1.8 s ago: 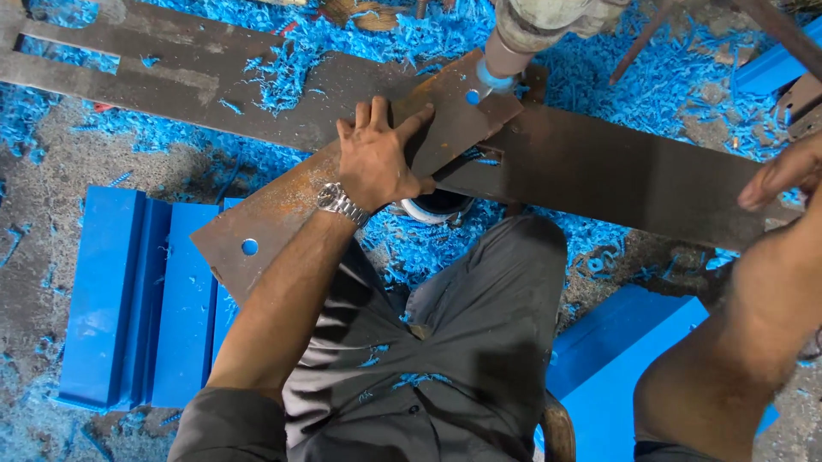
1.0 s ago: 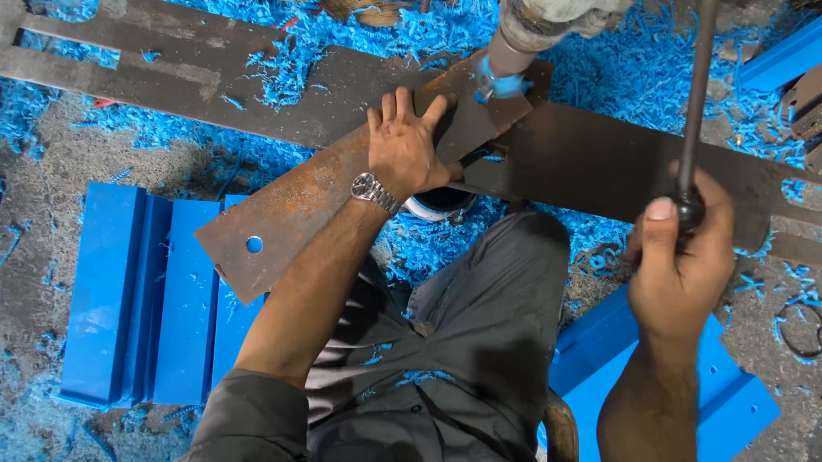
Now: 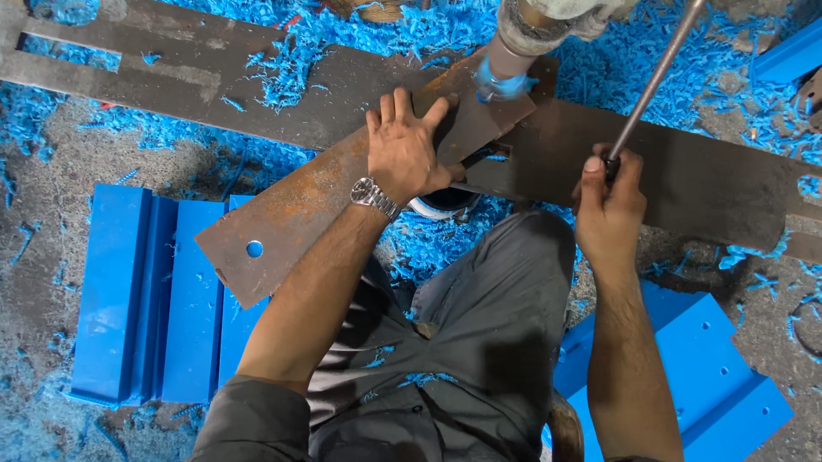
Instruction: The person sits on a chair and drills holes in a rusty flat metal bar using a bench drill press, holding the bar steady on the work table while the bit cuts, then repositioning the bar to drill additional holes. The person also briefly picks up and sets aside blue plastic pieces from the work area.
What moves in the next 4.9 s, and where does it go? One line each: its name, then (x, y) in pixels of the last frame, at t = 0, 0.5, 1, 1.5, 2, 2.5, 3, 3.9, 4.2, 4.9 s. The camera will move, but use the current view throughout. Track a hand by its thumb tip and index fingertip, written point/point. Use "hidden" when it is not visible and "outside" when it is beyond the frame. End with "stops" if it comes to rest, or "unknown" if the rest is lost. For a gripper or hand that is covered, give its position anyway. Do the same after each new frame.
drill press feed handle with black knobs: (651, 87) (643, 83) (642, 80) (640, 74) (640, 72) (640, 65) (641, 55) (647, 46) (652, 36) (672, 9)
right hand: (589, 162)/(596, 154) (582, 152)/(596, 151) (579, 147)/(599, 148) (576, 137)/(598, 135) (577, 128)/(602, 124) (578, 115)/(612, 110) (579, 104)/(609, 101) (592, 67)/(634, 63) (599, 63)/(645, 49) (584, 32)/(598, 11)

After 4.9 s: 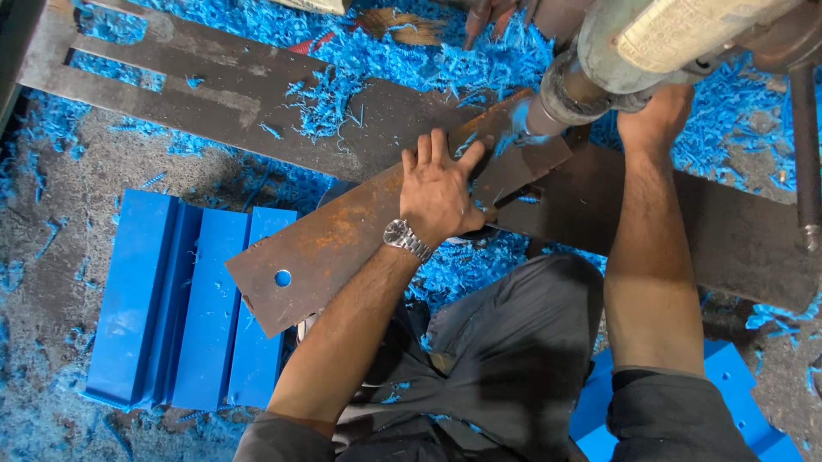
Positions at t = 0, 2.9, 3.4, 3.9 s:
drill press feed handle with black knobs: (719, 58) hidden hidden outside

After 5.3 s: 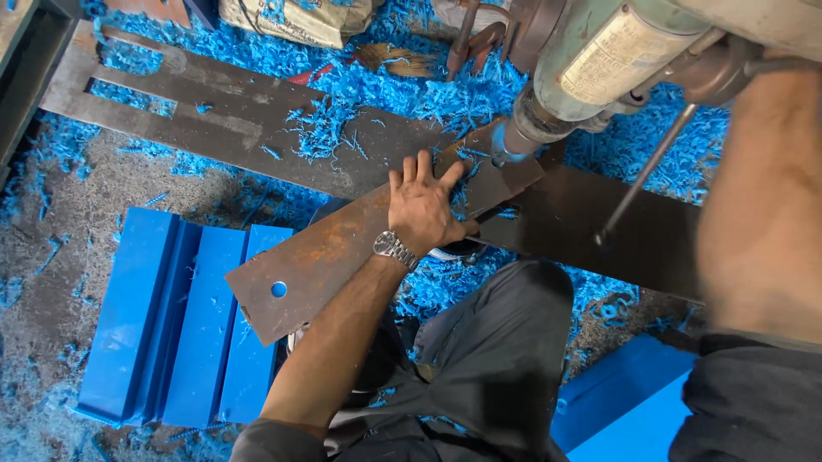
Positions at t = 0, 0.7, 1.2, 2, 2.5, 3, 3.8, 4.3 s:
rusty flat metal bar with two holes: (387, 227) (365, 278) (361, 318) (352, 308) (355, 300) (354, 323) (321, 324) (371, 318)
left hand: (474, 232)/(465, 162) (446, 298)/(455, 229) (425, 363)/(448, 300) (422, 360)/(444, 302) (341, 322)/(321, 287) (259, 317)/(267, 314) (319, 247)/(327, 219) (411, 253)/(406, 234)

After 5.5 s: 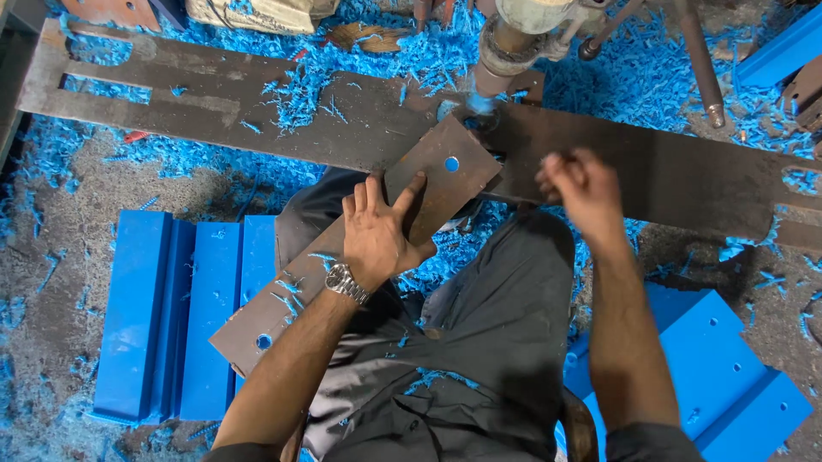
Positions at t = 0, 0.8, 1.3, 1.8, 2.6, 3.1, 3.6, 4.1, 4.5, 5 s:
rusty flat metal bar with two holes: (360, 252) (362, 243) (375, 199) stops
drill press feed handle with black knobs: (700, 62) (700, 62) (731, 45) (764, 28) (629, 108) (623, 103) (612, 97) (613, 93) (613, 92) (610, 84)
left hand: (429, 252)/(420, 172) (431, 248)/(426, 167) (444, 204)/(444, 127) (453, 194)/(440, 125) stops
right hand: (548, 165)/(545, 166) (778, 123)/(763, 124) unknown

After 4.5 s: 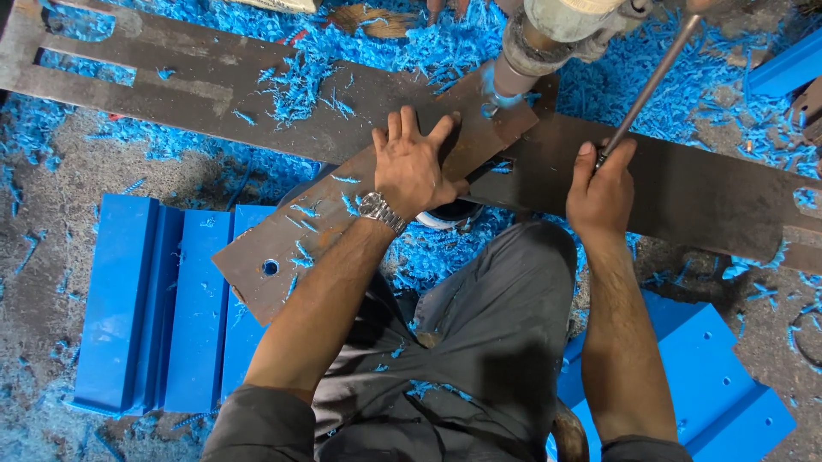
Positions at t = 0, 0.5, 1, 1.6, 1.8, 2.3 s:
drill press feed handle with black knobs: (649, 90) (645, 81) (642, 79) (643, 68) (641, 54) (647, 47)
right hand: (585, 148)/(607, 143) (583, 137)/(604, 133) (582, 121)/(604, 120) (581, 100)/(611, 102) (583, 93)/(620, 91) (596, 68)/(645, 59)

